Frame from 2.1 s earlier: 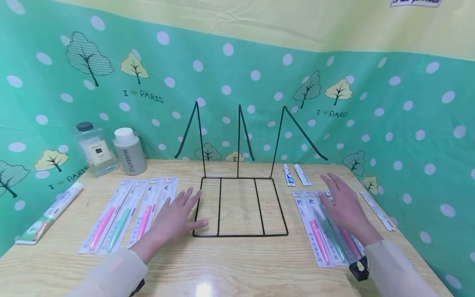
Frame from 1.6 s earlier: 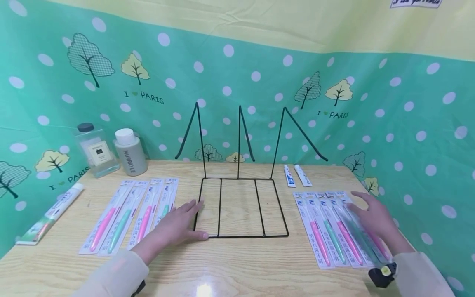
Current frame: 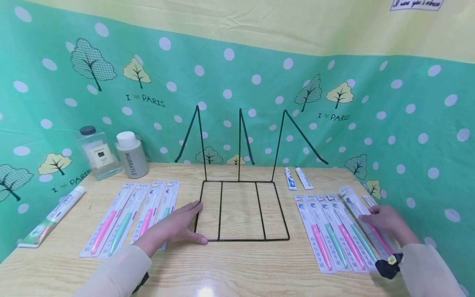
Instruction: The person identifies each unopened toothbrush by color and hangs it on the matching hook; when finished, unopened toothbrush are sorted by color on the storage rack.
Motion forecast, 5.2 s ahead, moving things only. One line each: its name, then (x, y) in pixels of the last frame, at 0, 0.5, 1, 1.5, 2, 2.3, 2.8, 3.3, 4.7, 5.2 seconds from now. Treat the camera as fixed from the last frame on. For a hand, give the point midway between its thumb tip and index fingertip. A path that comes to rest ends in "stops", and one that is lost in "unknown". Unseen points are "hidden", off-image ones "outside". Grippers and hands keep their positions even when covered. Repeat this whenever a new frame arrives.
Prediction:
packaged pink toothbrush: (367, 221) (358, 200) (338, 196) (332, 200) (321, 196) (316, 196) (303, 186) (291, 164) (280, 141) (281, 143)
right hand: (364, 220) (355, 197) (340, 196) (334, 206) (323, 202) (318, 198) (305, 185) (292, 158) (286, 145) (312, 159)

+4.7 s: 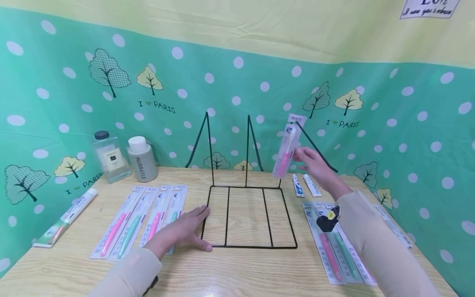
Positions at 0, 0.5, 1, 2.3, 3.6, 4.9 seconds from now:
packaged green toothbrush: (369, 243) (369, 243) (369, 243) (370, 243) (353, 212) (270, 206)
right hand: (294, 151) (320, 165) (357, 194) (361, 234) (345, 206) (271, 210)

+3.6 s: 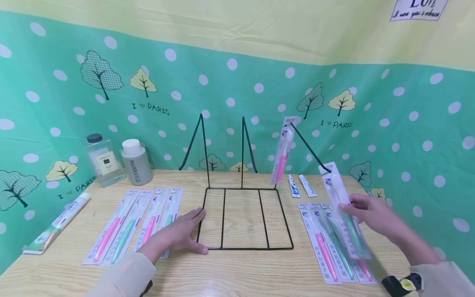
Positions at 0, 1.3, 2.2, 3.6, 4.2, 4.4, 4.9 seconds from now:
packaged green toothbrush: (347, 212) (264, 207) (246, 177) (242, 150) stops
right hand: (340, 206) (266, 211) (246, 172) (242, 147) (248, 149) (251, 154) (287, 176)

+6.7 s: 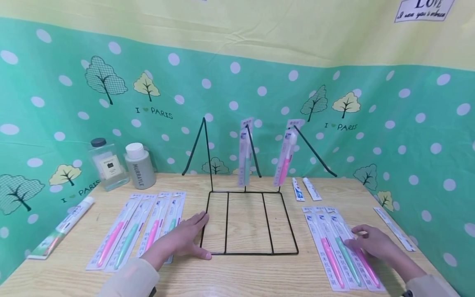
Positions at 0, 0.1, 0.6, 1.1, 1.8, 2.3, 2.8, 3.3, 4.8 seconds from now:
packaged pink toothbrush: (356, 248) (356, 248) (358, 249) (359, 249) (366, 221) (359, 207) (336, 210) (317, 202) (290, 158)
right hand: (349, 237) (348, 238) (349, 238) (351, 240) (366, 221) (357, 213) (337, 216) (319, 208) (288, 161)

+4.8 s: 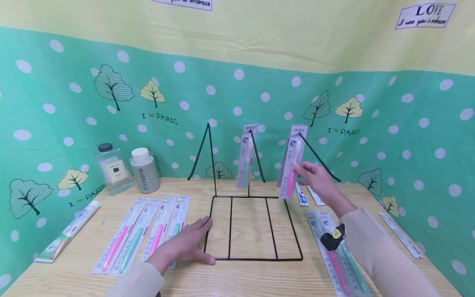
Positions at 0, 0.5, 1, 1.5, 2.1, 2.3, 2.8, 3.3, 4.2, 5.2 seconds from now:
packaged green toothbrush: (350, 259) (350, 259) (350, 259) (350, 259) (349, 253) (349, 252) (350, 252) (350, 251) (364, 234) (292, 221)
right hand: (291, 165) (300, 168) (327, 193) (343, 226) (337, 242) (337, 242) (338, 241) (339, 241) (358, 227) (293, 227)

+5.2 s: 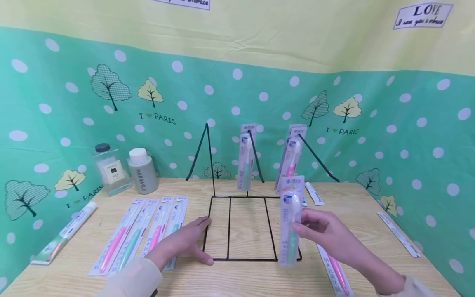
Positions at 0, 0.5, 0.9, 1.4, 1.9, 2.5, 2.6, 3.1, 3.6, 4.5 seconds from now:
packaged green toothbrush: (290, 221) (268, 217) (264, 213) (256, 199) (246, 179) (248, 166) (247, 165) (247, 160) stops
right hand: (292, 227) (272, 223) (266, 217) (256, 202) (245, 181) (247, 167) (246, 165) (247, 165) (263, 180) (317, 216)

